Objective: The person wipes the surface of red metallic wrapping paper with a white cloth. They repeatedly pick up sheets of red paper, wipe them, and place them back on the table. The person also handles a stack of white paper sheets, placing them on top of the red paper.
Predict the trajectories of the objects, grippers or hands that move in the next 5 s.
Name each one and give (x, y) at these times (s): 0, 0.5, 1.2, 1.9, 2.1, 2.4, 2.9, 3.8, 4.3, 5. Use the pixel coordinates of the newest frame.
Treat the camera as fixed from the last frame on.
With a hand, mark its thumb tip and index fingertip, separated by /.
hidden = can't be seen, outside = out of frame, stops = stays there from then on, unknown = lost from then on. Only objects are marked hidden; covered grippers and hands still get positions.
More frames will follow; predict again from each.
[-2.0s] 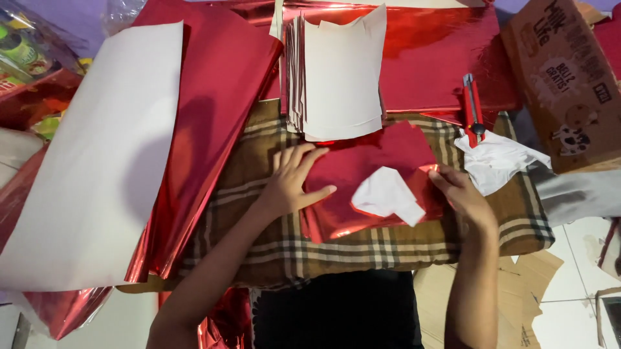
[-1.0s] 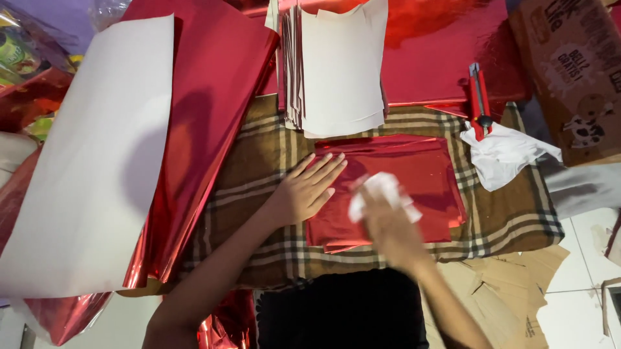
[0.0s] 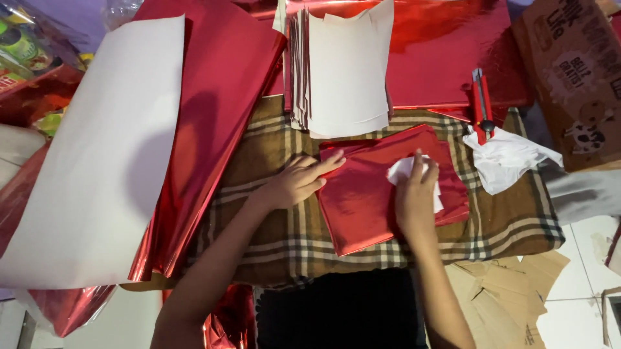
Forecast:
small folded white cloth: (413, 179) (341, 189) (390, 196) (369, 179) (397, 143) (364, 213) (406, 130) (405, 131) (404, 128) (354, 210)
red foil sheet with white back: (380, 190) (389, 185) (389, 186) (388, 185) (390, 189) (388, 185) (385, 183) (362, 108) (353, 70) (351, 70)
red foil sheet with white back: hidden hidden hidden hidden hidden hidden hidden (430, 191) (430, 191) (402, 175)
left hand: (322, 181)/(344, 159) (324, 175)/(343, 156) (337, 194)/(345, 167) (337, 181)/(345, 160) (335, 180)/(336, 152) (333, 173)/(335, 151) (328, 164)/(330, 152) (403, 161)/(409, 165) (386, 141)/(389, 106) (341, 162)/(354, 142)
right hand: (401, 178)/(419, 154) (319, 210)/(318, 186) (385, 209)/(372, 203) (371, 190)/(353, 180) (399, 151)/(385, 130) (370, 229)/(346, 216) (405, 141)/(391, 123) (404, 145)/(392, 125) (404, 138)/(391, 119) (363, 226)/(344, 207)

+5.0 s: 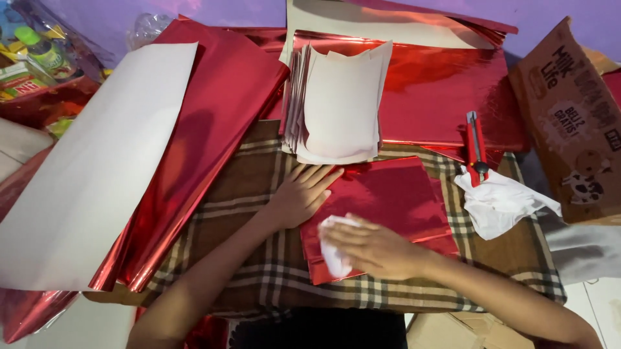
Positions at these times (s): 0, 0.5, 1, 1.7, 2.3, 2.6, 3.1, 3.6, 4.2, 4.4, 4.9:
small folded white cloth: (337, 244) (364, 201) (397, 194) (340, 196) (383, 174) (334, 231) (383, 165) stops
red foil sheet with white back: (375, 208) (370, 209) (367, 208) (365, 209) (367, 211) (371, 213) (369, 214) (338, 207) (325, 126) (333, 136) (338, 227)
left hand: (328, 193)/(342, 174) (332, 196)/(345, 178) (331, 194)/(346, 176) (322, 189)/(334, 169) (332, 195)/(338, 169) (328, 198)/(335, 173) (321, 200)/(321, 169) (285, 169)/(281, 145) (250, 93)/(223, 57) (222, 108)/(199, 84) (269, 184)/(278, 176)
right hand: (341, 261)/(325, 240) (365, 214)/(359, 187) (403, 209)/(408, 199) (349, 224)/(336, 200) (380, 195)/(379, 179) (348, 253)/(323, 243) (389, 180)/(371, 170) (389, 179)/(370, 169) (388, 180)/(369, 168) (389, 181)/(370, 169) (402, 185)/(368, 168)

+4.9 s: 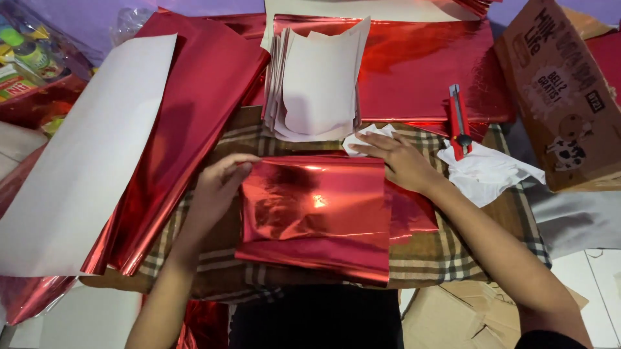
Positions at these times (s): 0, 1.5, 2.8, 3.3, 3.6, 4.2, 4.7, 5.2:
small folded white cloth: (365, 142) (367, 144) (341, 204) (382, 229) (325, 215) (304, 204) (286, 223) (322, 200)
red foil sheet with white back: (315, 204) (318, 81) stops
red foil sheet with white back: (325, 206) (325, 206) (322, 195) (325, 197) (324, 197) (326, 195) (324, 196) (320, 195)
left hand: (250, 167)/(259, 159) (331, 134)/(342, 102) (322, 188)/(338, 168) (323, 184)/(341, 171) (329, 202)/(339, 172) (295, 220)/(303, 215) (277, 236)/(284, 229) (325, 210)/(315, 203)
right hand: (387, 163)/(352, 148) (371, 157)/(361, 149) (339, 211)/(337, 204) (383, 233)/(373, 233) (333, 216)/(327, 210) (345, 195)/(334, 186) (345, 193)/(334, 189) (332, 225)/(319, 194)

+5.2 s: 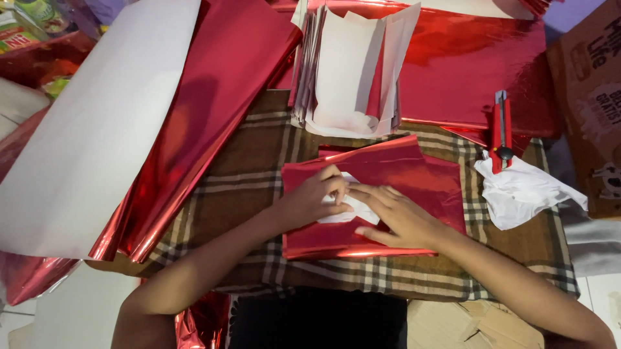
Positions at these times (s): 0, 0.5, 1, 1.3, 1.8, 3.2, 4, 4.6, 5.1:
small folded white cloth: (347, 201) (403, 168) (417, 171) (353, 227) (409, 174) (413, 175) (413, 175) (391, 168) (400, 144)
red foil sheet with white back: (356, 201) (361, 203) (361, 202) (361, 201) (362, 200) (243, 56) (354, 69) (350, 76) (350, 76)
left hand: (351, 212)/(340, 202) (346, 263)/(367, 168) (354, 199)/(364, 168) (344, 177)/(358, 162) (344, 210)/(343, 163) (167, 5)/(49, 32) (381, 103)/(384, 87) (352, 224)/(359, 171) (351, 218)/(353, 160)
right hand: (356, 228)/(346, 194) (405, 173)/(409, 161) (411, 172)/(417, 166) (360, 235)/(352, 227) (406, 172)/(412, 166) (408, 166)/(414, 171) (413, 166)/(410, 165) (391, 173)/(398, 162) (383, 174)/(392, 141)

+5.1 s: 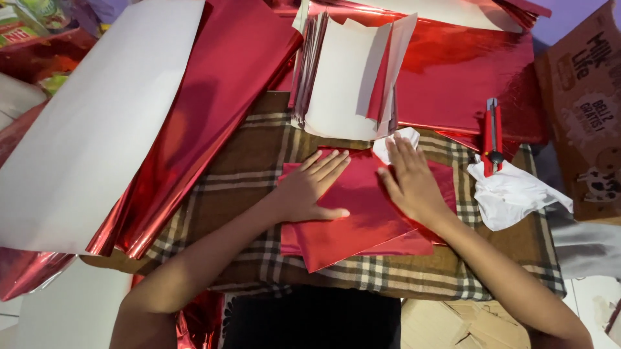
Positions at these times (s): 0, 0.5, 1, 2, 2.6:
small folded white cloth: (396, 146) (348, 217) (341, 223) (354, 166) (326, 217)
left hand: (348, 217)/(350, 161) (343, 196)/(356, 167) (337, 181)/(352, 165) (335, 184)/(347, 156) (327, 169)/(343, 156)
right hand: (379, 174)/(388, 144) (364, 235)/(352, 234) (358, 246)/(340, 235) (353, 192)/(344, 166) (333, 255)/(322, 227)

